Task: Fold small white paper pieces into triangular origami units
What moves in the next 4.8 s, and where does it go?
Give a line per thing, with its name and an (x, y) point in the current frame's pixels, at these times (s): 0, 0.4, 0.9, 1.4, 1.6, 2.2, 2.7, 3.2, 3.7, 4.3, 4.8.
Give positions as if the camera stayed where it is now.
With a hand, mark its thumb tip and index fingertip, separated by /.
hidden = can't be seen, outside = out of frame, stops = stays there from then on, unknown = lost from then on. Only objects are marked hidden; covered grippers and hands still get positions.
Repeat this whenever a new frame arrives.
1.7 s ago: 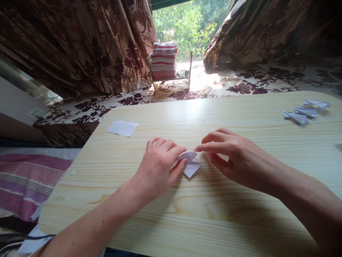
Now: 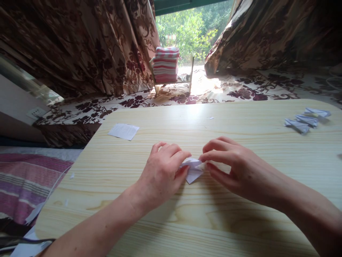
small folded white paper: (193, 169) (192, 167) (194, 167) (193, 169) (194, 170) (196, 171) (194, 170) (194, 166) (193, 168) (190, 170) (195, 163)
left hand: (187, 164)/(191, 161) (184, 159)/(185, 165) (184, 161)/(187, 164) (185, 162)/(189, 164) (186, 165)/(191, 163) (189, 164)/(192, 168) (186, 168)/(186, 169) (186, 168)/(188, 169) (185, 168)/(186, 170) (181, 159)/(181, 170) (187, 162)/(190, 166)
right hand: (210, 164)/(199, 167) (197, 162)/(200, 164) (208, 160)/(200, 162) (215, 166)/(190, 166) (215, 164)/(191, 167) (207, 165)/(190, 169) (208, 171)/(190, 159) (200, 169)/(195, 165) (198, 161)/(197, 163) (197, 160)/(200, 167) (202, 155)/(199, 153)

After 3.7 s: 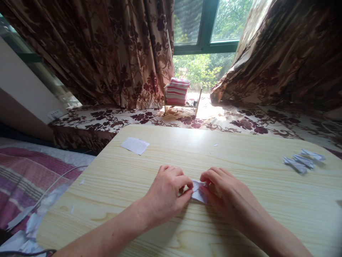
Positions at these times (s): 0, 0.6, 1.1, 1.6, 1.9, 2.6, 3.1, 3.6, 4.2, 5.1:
small folded white paper: (199, 191) (196, 193) (202, 186) (240, 170) (250, 144) (230, 171) (219, 169) (203, 174) (202, 180) (203, 180)
left hand: (192, 190)/(193, 193) (190, 181)/(188, 191) (195, 185)/(197, 189) (244, 170)/(231, 166) (254, 145)/(238, 144) (235, 173)/(219, 167) (225, 171)/(212, 165) (204, 172)/(202, 175) (201, 171)/(201, 174) (202, 174)/(204, 174)
right hand: (204, 185)/(203, 187) (203, 184)/(205, 191) (208, 180)/(205, 178) outside/(338, 231) outside outside (329, 227)/(324, 224) (207, 166)/(204, 178) (207, 176)/(204, 181) (212, 177)/(208, 181)

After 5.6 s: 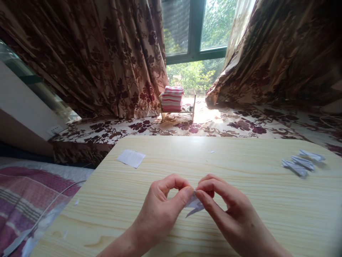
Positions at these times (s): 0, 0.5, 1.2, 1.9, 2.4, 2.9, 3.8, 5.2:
small folded white paper: (194, 203) (198, 197) (194, 185) (198, 189) (195, 188) (201, 197) (196, 188) (194, 186)
left hand: (192, 187)/(193, 198) (192, 193)/(197, 203) (196, 189)/(203, 191) (193, 186)/(196, 202) (190, 186)/(191, 203) (195, 194)/(202, 199) (193, 186)/(195, 189) (187, 177)/(198, 202)
right hand: (198, 191)/(199, 204) (199, 185)/(197, 194) (203, 180)/(195, 188) (202, 183)/(201, 198) (202, 184)/(205, 202) (202, 185)/(201, 197) (202, 186)/(202, 196) (210, 191)/(200, 189)

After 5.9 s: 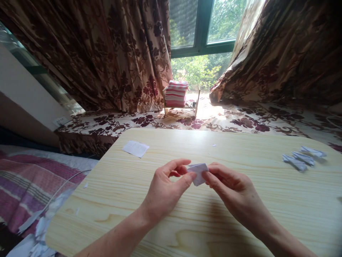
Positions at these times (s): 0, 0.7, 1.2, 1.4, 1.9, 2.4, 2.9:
small folded white paper: (198, 173) (202, 185) (200, 181) (213, 201) (198, 244) (204, 244) (198, 229)
left hand: (194, 174)/(194, 166) (198, 177)/(200, 180) (196, 176)/(193, 177) (191, 200)/(195, 197) (194, 252)/(198, 243) (204, 250)/(204, 241) (195, 237)/(197, 232)
right hand: (202, 174)/(196, 177) (203, 176)/(201, 184) (209, 183)/(202, 178) (227, 220)/(220, 209) (221, 242)/(203, 224) (204, 220)/(200, 200) (205, 214)/(202, 198)

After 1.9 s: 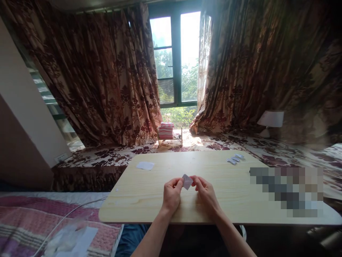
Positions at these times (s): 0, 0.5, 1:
small folded white paper: (186, 181) (191, 189) (188, 184)
left hand: (185, 178)/(187, 182) (189, 184)/(190, 185) (186, 181)/(187, 184)

